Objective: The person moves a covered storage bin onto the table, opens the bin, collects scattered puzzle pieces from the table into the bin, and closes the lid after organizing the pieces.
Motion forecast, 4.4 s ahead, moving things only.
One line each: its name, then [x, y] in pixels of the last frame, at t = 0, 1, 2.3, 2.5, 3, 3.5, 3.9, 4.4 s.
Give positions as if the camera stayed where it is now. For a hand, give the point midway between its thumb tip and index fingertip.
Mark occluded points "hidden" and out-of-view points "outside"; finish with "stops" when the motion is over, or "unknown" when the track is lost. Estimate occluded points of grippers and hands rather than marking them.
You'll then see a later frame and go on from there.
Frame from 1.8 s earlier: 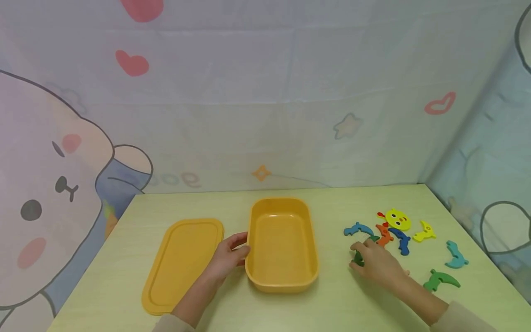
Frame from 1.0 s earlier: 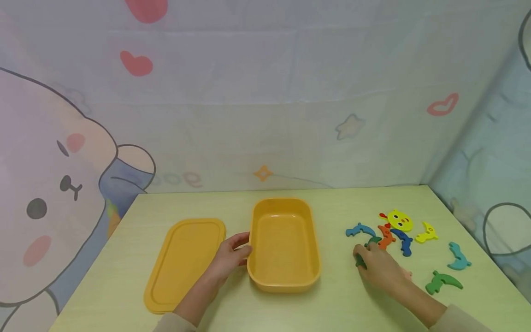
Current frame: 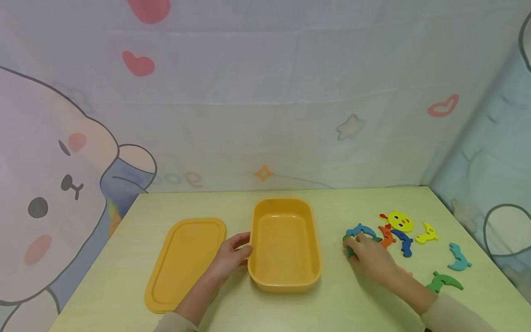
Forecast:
green curved puzzle piece: [349, 248] [335, 231] [298, 237] [295, 242] [288, 252] [286, 259] stops
right hand: [341, 248] [325, 232] [294, 239] [290, 243] [284, 252] [281, 257] stops

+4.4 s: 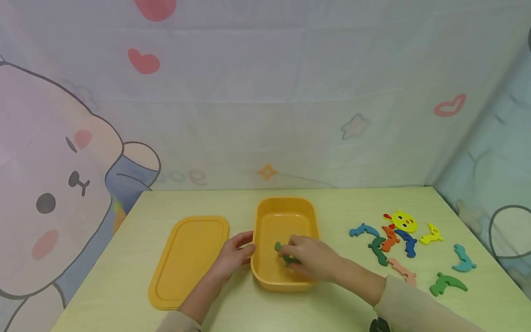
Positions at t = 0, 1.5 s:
green curved puzzle piece: [287, 258] [287, 272]
right hand: [282, 257] [303, 226]

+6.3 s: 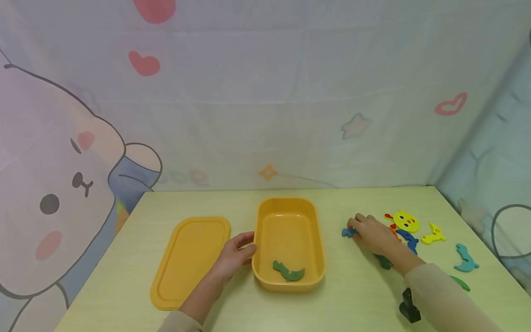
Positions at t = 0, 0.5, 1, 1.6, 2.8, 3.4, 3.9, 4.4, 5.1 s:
light blue curved puzzle piece: [351, 231] [351, 224] [343, 219] [327, 221] [300, 235] [295, 243] [292, 248] [293, 252] [296, 256]
right hand: [344, 229] [345, 222] [339, 219] [322, 219] [299, 231] [294, 237] [291, 241] stops

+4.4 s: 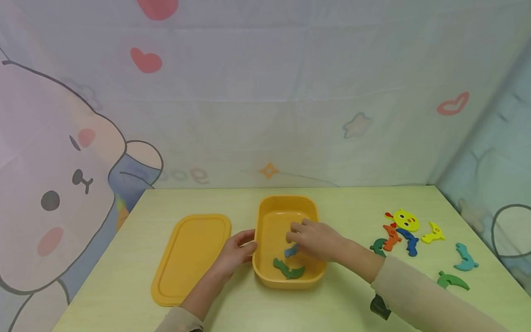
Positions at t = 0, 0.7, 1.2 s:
right hand: [290, 241] [289, 239] [301, 231]

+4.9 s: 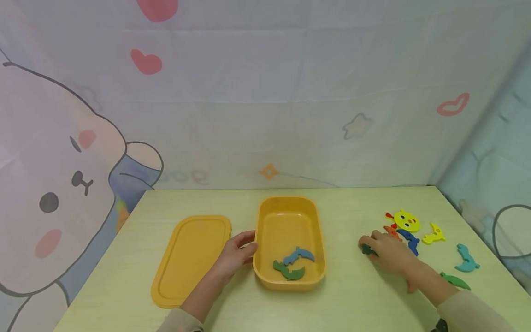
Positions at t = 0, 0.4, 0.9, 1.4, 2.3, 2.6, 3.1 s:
dark green curved puzzle piece: [368, 249] [365, 250] [364, 250] [364, 250] [362, 242] [359, 237] [354, 226]
right hand: [356, 246] [353, 246] [353, 246] [352, 246] [350, 239] [348, 234] [344, 225]

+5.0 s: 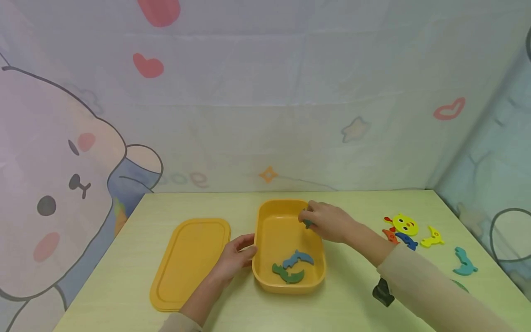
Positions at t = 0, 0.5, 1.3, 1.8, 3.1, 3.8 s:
dark green curved puzzle piece: [308, 223] [298, 228] [283, 233] [276, 239] [274, 253] [274, 253]
right hand: [300, 222] [290, 226] [277, 230] [271, 235] [266, 237] [281, 229]

